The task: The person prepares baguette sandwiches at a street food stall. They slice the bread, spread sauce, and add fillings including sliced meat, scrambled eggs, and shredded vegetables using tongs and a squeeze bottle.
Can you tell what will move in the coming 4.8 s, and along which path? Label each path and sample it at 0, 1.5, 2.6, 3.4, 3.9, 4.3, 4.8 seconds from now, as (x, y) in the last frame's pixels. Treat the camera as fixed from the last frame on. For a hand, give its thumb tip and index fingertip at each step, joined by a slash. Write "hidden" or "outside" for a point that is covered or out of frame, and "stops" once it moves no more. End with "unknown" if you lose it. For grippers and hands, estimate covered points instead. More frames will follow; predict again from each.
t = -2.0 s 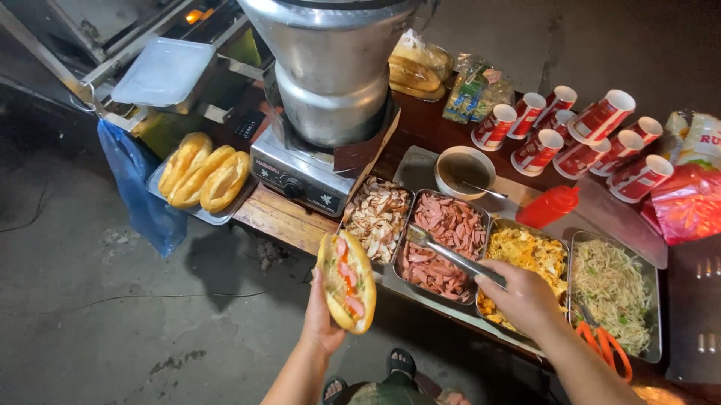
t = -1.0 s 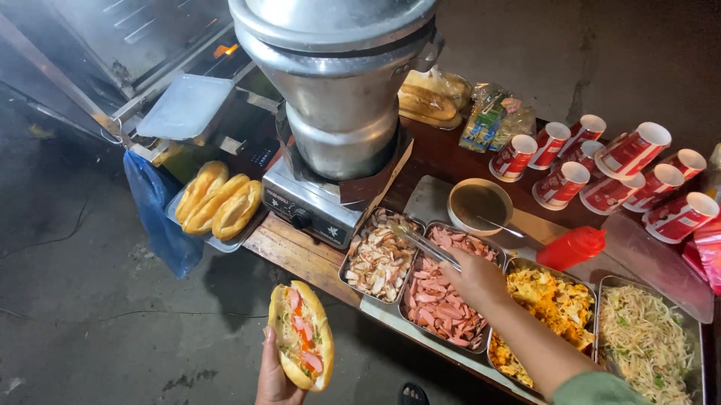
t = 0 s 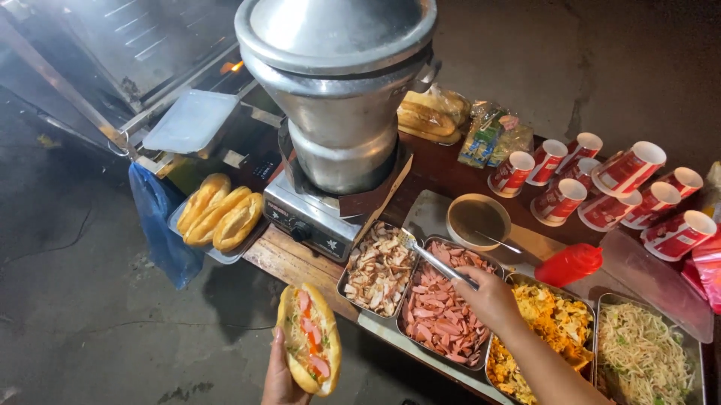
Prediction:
filled baguette sandwich: (309, 337) (325, 336) (304, 342) (310, 341) (301, 346) (294, 347) (298, 340)
metal tongs: (437, 261) (437, 272) (439, 279) (424, 262) (434, 251) (433, 252) (436, 271)
left hand: (277, 328)/(304, 318) (293, 326)/(322, 320) (272, 334)/(302, 322) (276, 330)/(303, 321) (265, 336)/(298, 322) (259, 338)/(291, 322) (265, 331)/(294, 319)
right hand: (455, 284)/(454, 273) (456, 296)/(451, 287) (459, 298)/(460, 287) (436, 277)/(437, 265) (446, 265)/(448, 259) (446, 265)/(446, 258) (458, 288)/(454, 279)

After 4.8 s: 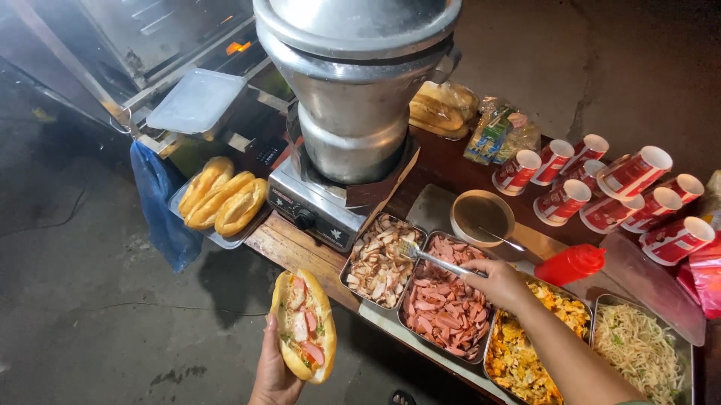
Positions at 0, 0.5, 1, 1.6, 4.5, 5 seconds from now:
filled baguette sandwich: (303, 325) (301, 301) (294, 311) (306, 311) hidden hidden
metal tongs: (442, 263) (384, 334) (368, 338) (479, 303) (442, 287) (442, 287)
portion of sliced pork: (406, 249) (311, 329) (297, 332) (307, 329) hidden hidden
left hand: (271, 314)/(299, 304) (267, 297)/(306, 281) (253, 304)/(296, 279) (272, 293)/(327, 290) unknown
right hand: (463, 281)/(458, 272) (419, 352)/(405, 331) (404, 379)/(400, 345) (455, 317)/(484, 299) outside outside

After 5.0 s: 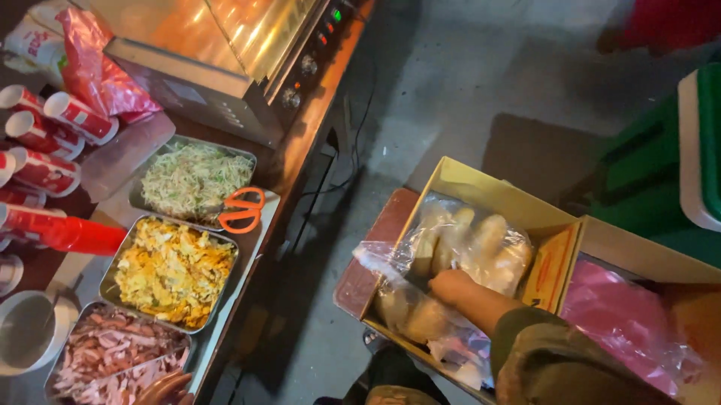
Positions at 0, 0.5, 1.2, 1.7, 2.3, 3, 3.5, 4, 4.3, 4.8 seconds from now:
plain baguette roll: hidden hidden (443, 258) (443, 240) outside outside outside outside outside outside
orange-handled scissors: (234, 209) (234, 209) (234, 209) (234, 209) (228, 219) (235, 251) (192, 396) outside outside outside
large clear plastic bag of baguettes: (451, 281) (450, 280) (455, 270) (417, 275) hidden hidden hidden hidden hidden hidden
left hand: (191, 388)/(189, 372) (239, 391)/(246, 373) (251, 381)/(254, 360) outside outside outside outside outside outside outside
right hand: (431, 290)/(436, 293) (407, 309)/(410, 313) (444, 281)/(456, 283) (433, 220)/(447, 228) (202, 259)/(197, 241) (232, 270)/(213, 276) outside outside outside outside

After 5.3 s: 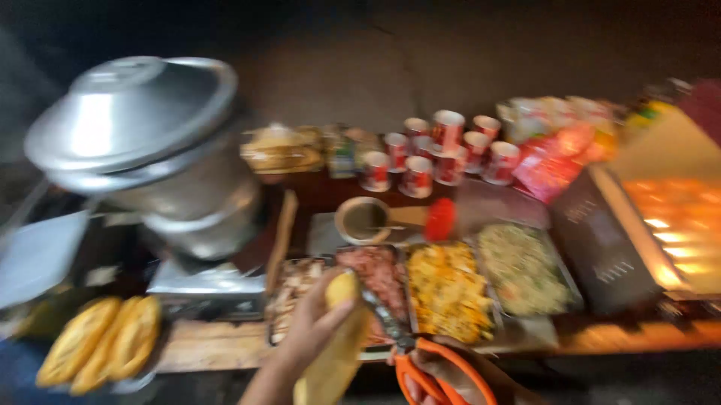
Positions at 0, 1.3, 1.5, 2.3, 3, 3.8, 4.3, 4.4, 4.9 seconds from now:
plain baguette roll: (335, 340) (324, 323) (319, 341) (314, 387) (300, 345) (335, 307) (333, 277) (336, 273) (339, 252)
orange-handled scissors: (410, 348) (534, 307) stops
left hand: (352, 301)/(349, 274) (335, 317)/(286, 280) (297, 348)/(269, 294) (271, 346)/(276, 323) (285, 366)/(298, 351) (320, 308)/(334, 304) (306, 277)/(326, 278) (307, 270)/(330, 271) (315, 251)/(336, 246)
right hand: (420, 347)/(409, 378) (344, 316)/(329, 268) (340, 324)/(325, 276) (316, 352)/(306, 321) (325, 368)/(315, 314) (350, 328)/(348, 279) (396, 231)/(399, 234) (391, 227)/(393, 227) (412, 213)/(405, 215)

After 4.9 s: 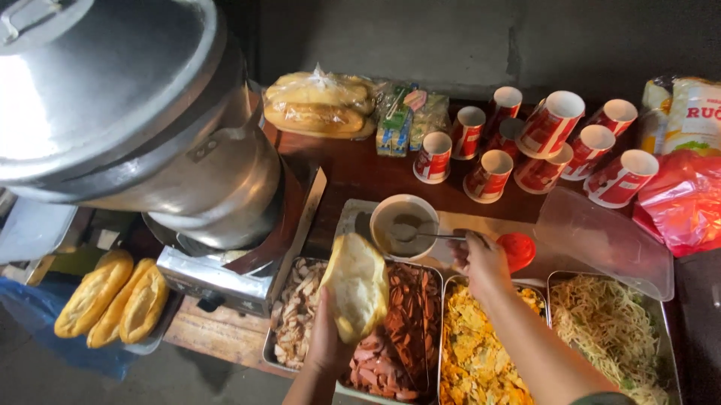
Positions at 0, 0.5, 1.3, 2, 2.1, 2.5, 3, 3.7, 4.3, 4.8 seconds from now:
metal tongs: hidden hidden hidden (451, 343) (480, 371) outside outside outside outside outside
plain baguette roll: (356, 287) (363, 285) (325, 324) (278, 399) (280, 401) (307, 404) outside (334, 403) (355, 390) (343, 391)
metal spoon: (430, 236) (403, 261) (426, 250) stops
left hand: (322, 285)/(356, 271) (326, 286)/(360, 269) (307, 344)/(316, 311) outside/(266, 389) outside/(270, 388) outside/(298, 386) outside/(355, 393) (293, 400)/(327, 386) (318, 385)/(350, 377) (306, 390)/(336, 377)
right hand: (467, 238)/(458, 237) (437, 247)/(420, 250) (437, 273)/(462, 247) (455, 395)/(482, 358) outside/(515, 398) outside outside outside outside outside

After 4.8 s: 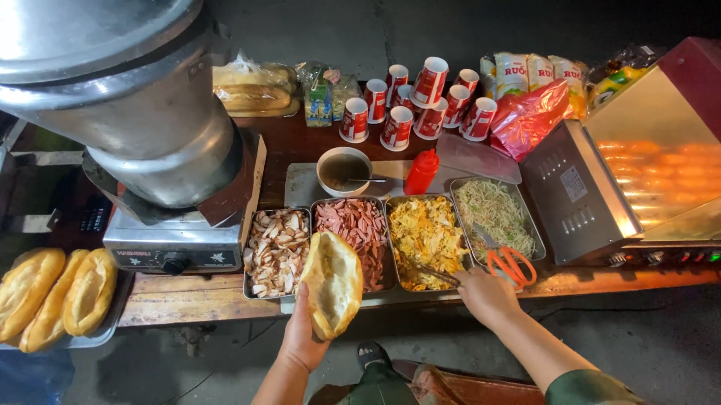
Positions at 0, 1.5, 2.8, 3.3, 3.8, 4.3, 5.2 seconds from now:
metal tongs: (439, 275) (410, 257) (429, 225) (506, 231) (522, 226) (532, 236) (392, 251)
plain baguette roll: (331, 285) (309, 271) (326, 276) (332, 264) (337, 252) (340, 255) (324, 241)
portion of scrambled egg: (412, 268) (306, 286) (320, 290) (327, 277) (334, 264) (336, 269) hidden
portion of shredded vegetables: hidden hidden hidden hidden (503, 207) (515, 213) (325, 242)
left hand: (303, 285)/(321, 284) (277, 280)/(300, 266) (292, 280)/(321, 273) unknown
right hand: (462, 289)/(457, 274) (430, 269)/(423, 258) (454, 245)/(444, 231) (510, 243)/(518, 236) (533, 239)/(536, 236) (543, 251)/(546, 245) (421, 276)/(412, 250)

